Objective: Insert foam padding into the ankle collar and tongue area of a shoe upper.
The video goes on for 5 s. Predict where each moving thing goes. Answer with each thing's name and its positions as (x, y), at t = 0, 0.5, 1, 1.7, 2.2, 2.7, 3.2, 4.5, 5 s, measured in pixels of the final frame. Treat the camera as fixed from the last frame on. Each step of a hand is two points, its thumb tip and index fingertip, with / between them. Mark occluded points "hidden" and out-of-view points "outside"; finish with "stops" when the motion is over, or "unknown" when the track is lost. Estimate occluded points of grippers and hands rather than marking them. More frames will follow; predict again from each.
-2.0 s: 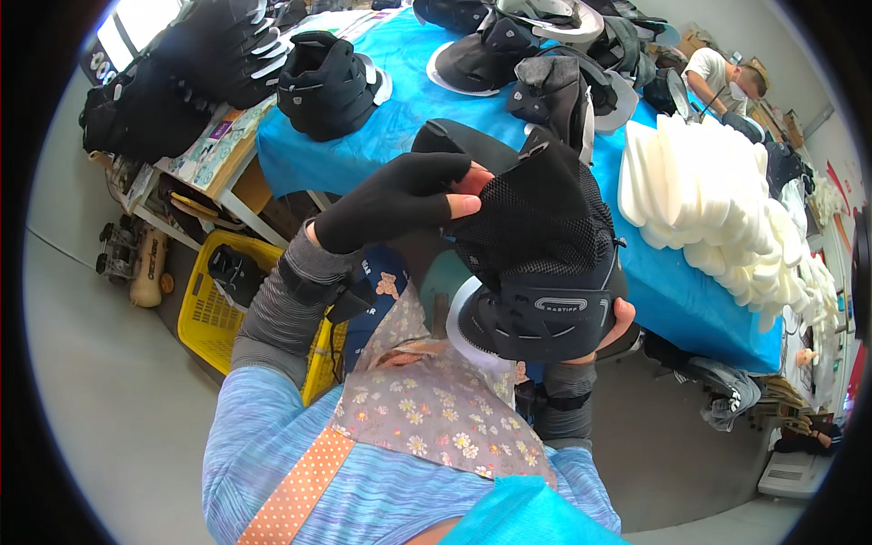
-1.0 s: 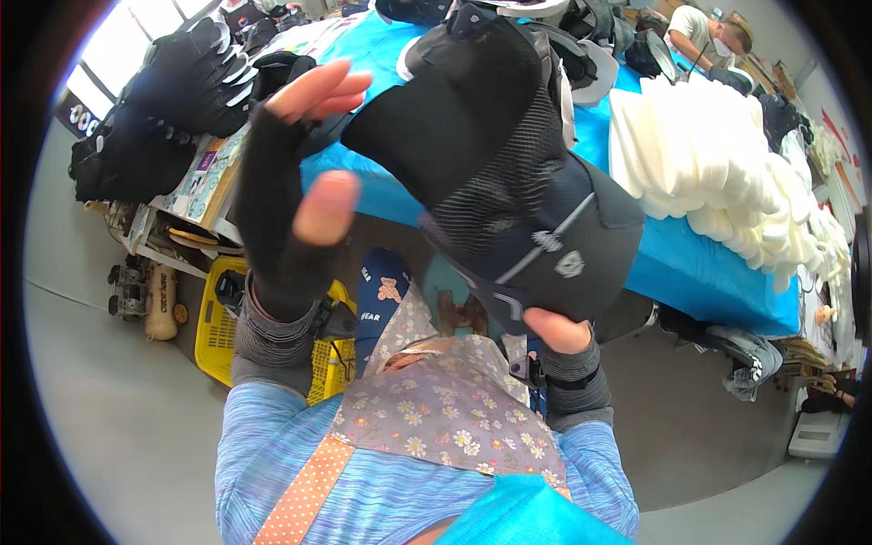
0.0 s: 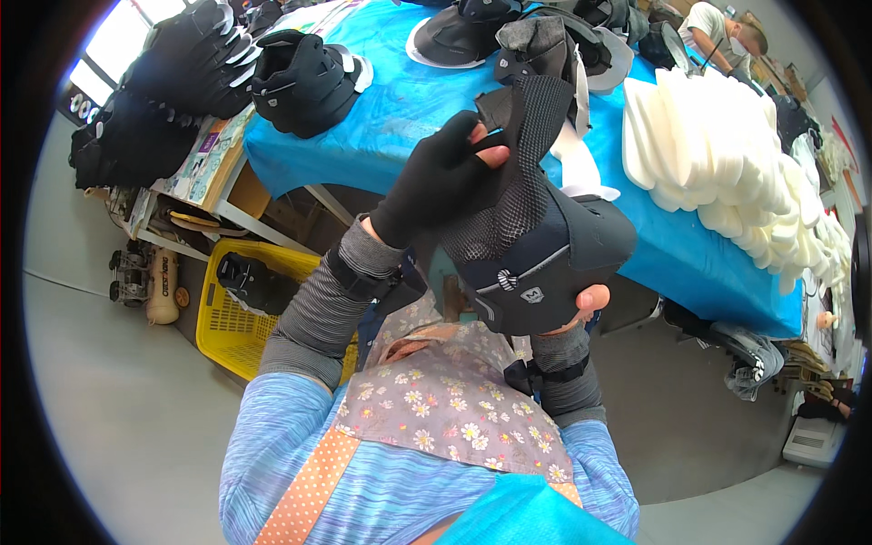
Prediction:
black shoe upper with mesh lining: (534, 225) (542, 225) (538, 219) (537, 245) (505, 267) (514, 287) (527, 323) (507, 248) (499, 248)
left hand: (501, 150)/(480, 143) (513, 162)/(508, 149) (494, 131)/(487, 100) (480, 324)/(489, 243) (463, 353)/(464, 286) (483, 393)/(511, 353) (481, 389)/(469, 351) (452, 158)/(487, 172) (422, 161)/(464, 173)
right hand: (594, 302)/(550, 213) (593, 299)/(555, 210) (578, 277)/(545, 206) (491, 330)/(485, 282) (488, 301)/(483, 256) (464, 310)/(460, 263) (480, 320)/(475, 271) (517, 282)/(499, 219) (476, 254)/(473, 251)

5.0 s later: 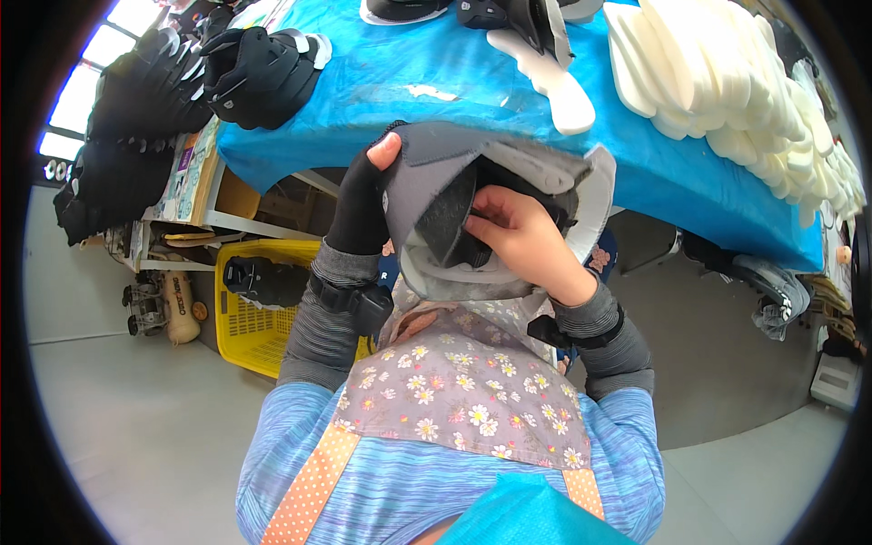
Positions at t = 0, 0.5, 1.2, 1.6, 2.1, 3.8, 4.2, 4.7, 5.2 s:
black shoe upper with mesh lining: (490, 204) (461, 173) (469, 140) (468, 157) (469, 159) (523, 196) (505, 228) (518, 229) (523, 232)
left hand: (384, 127)/(437, 129) (348, 124)/(398, 114) (352, 127)/(383, 108) (352, 130)/(397, 119) (338, 144)/(393, 123) (423, 203)/(426, 122) (454, 256)/(475, 205) (472, 238)/(485, 203) (482, 244)/(498, 204)
right hand: (467, 216)/(464, 212) (507, 213)/(525, 158) (549, 175)/(561, 173) (533, 179)/(534, 179) (509, 195)/(518, 192) (462, 220)/(481, 219) (466, 263)/(485, 262) (477, 261)/(487, 256) (480, 277)/(500, 278)

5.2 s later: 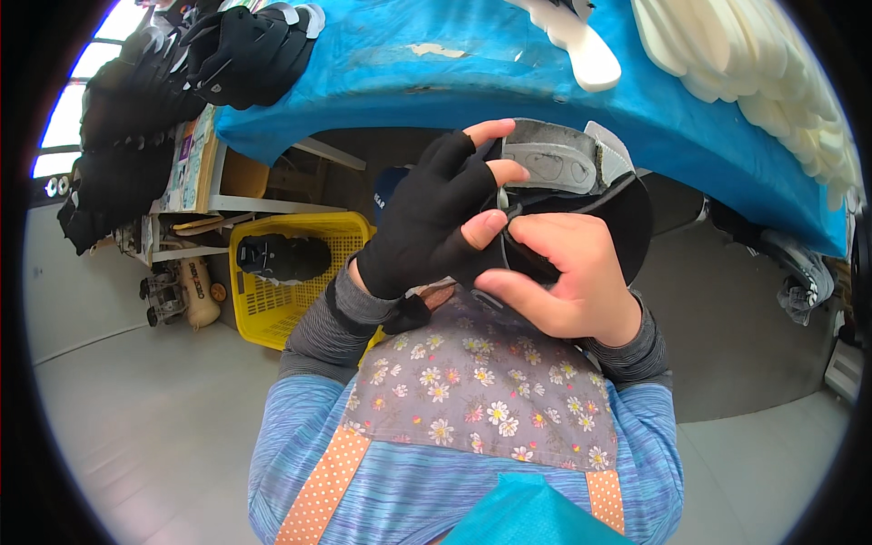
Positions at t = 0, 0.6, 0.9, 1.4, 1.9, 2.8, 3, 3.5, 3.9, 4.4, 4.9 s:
black shoe upper with mesh lining: (548, 204) (546, 201) (541, 219) (524, 230) (514, 241) (494, 259) (492, 259) (486, 272) (486, 271) (486, 276) (533, 273)
left hand: (500, 218)/(518, 171) (512, 249)/(481, 128) (489, 228)/(508, 141) (460, 219)/(505, 157) (495, 232)/(507, 170) (434, 243)/(490, 191) (430, 247)/(486, 194) (457, 238)/(478, 192) (447, 236)/(483, 197) (449, 216)/(458, 198) (478, 221)/(494, 196)
right hand: (499, 257)/(522, 258) (471, 229)/(483, 216) (512, 264)/(475, 214) (507, 215)/(527, 215) (520, 204)/(536, 211) (502, 241)/(517, 244) (506, 231)/(521, 237) (485, 237)/(501, 243) (487, 236)/(505, 243) (474, 246)/(501, 245) (506, 251)/(535, 247)

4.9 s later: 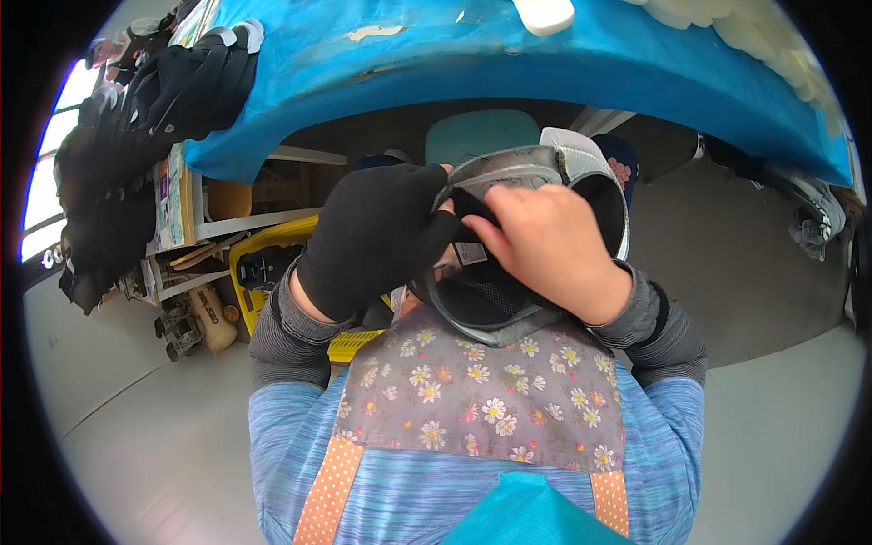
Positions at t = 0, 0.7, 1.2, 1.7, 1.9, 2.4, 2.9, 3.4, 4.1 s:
left hand: (440, 200)/(453, 170) (434, 223)/(452, 193) (447, 236)/(452, 206) (430, 227)/(460, 192) (433, 230)/(466, 201) (437, 238)/(484, 193) (465, 234)/(489, 200) (489, 236)/(488, 205) (486, 240)/(481, 224)
right hand: (479, 226)/(509, 216) (473, 242)/(500, 243) (469, 214)/(501, 217) (499, 229)/(527, 231) (501, 214)/(529, 222) (491, 235)/(518, 237) (502, 229)/(529, 225) (545, 217)/(562, 220) (553, 188)/(579, 178)

